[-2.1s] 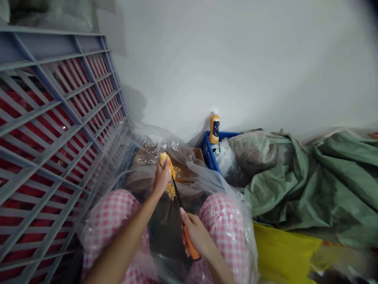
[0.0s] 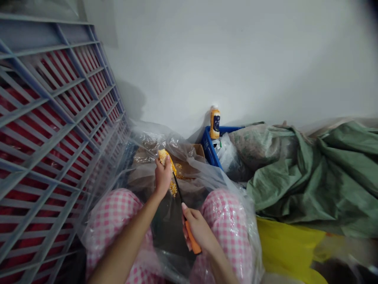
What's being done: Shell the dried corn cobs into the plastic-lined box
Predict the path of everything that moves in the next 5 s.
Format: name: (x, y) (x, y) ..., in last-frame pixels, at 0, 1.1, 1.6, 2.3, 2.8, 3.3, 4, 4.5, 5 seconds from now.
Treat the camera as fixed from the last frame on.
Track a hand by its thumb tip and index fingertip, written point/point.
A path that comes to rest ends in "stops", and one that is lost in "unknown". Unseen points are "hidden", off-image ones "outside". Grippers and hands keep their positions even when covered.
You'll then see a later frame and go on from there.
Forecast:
orange-handled screwdriver: (184, 211) (186, 203) (188, 208) (187, 207) (183, 207) (185, 206) (185, 205) (187, 206) (187, 202)
right hand: (182, 200)/(181, 220) (178, 201)/(184, 214) (190, 198)/(188, 214) (181, 203)/(183, 218) (179, 198)/(179, 217) (184, 196)/(182, 214) (184, 195)/(182, 214) (184, 196)/(182, 217) (184, 202)/(184, 215)

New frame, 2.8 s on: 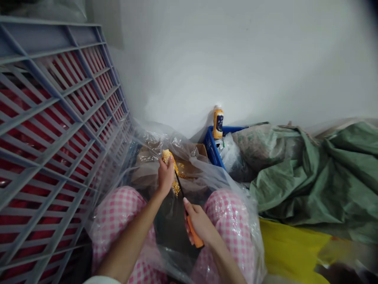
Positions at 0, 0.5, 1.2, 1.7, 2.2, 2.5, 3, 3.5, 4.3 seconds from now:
orange-handled screwdriver: (185, 205) (188, 204) (188, 203) (190, 205) (189, 201) (184, 203) (188, 199) (185, 197) (184, 196)
right hand: (182, 197)/(182, 216) (187, 194)/(185, 213) (186, 194)/(185, 212) (187, 194)/(185, 216) (187, 201)/(187, 214) (180, 198)/(181, 215) (185, 198)/(187, 208) (181, 193)/(184, 209) (181, 191)/(184, 206)

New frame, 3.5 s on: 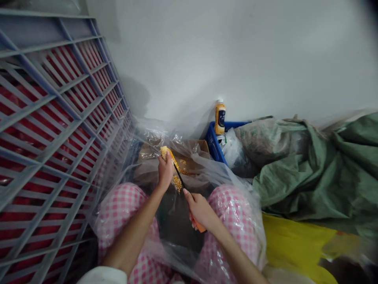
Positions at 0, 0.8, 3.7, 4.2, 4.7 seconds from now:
orange-handled screwdriver: (187, 193) (186, 192) (170, 199) (186, 202) (188, 192)
left hand: (167, 152)/(168, 156) (168, 154)/(167, 157) (155, 153)/(159, 149) (155, 148)/(167, 144) unknown
right hand: (183, 189)/(186, 205) (183, 187)/(186, 202) (174, 185)/(164, 206) (183, 203)/(185, 218) (186, 194)/(186, 204)

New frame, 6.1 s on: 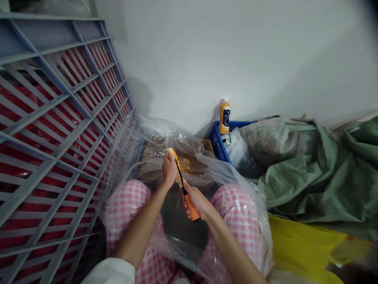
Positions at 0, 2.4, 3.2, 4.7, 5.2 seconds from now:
orange-handled screwdriver: (185, 192) (188, 185) (190, 182) (192, 183) (199, 182)
right hand: (184, 180)/(182, 195) (187, 175)/(187, 192) (187, 179)/(189, 193) (192, 170)/(190, 184) (195, 173)/(197, 188)

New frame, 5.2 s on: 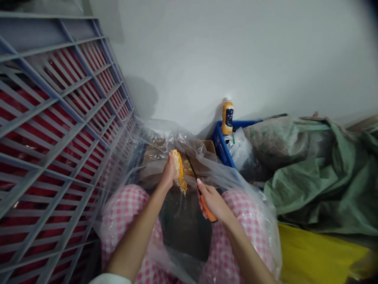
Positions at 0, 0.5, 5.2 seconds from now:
right hand: (195, 178)/(197, 195) (190, 185)/(192, 198) (191, 186)/(193, 199)

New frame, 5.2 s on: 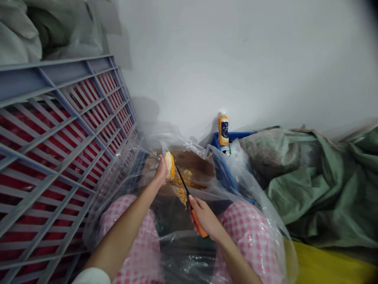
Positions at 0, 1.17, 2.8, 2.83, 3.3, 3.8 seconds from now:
right hand: (187, 194)/(189, 207) (182, 202)/(183, 214) stops

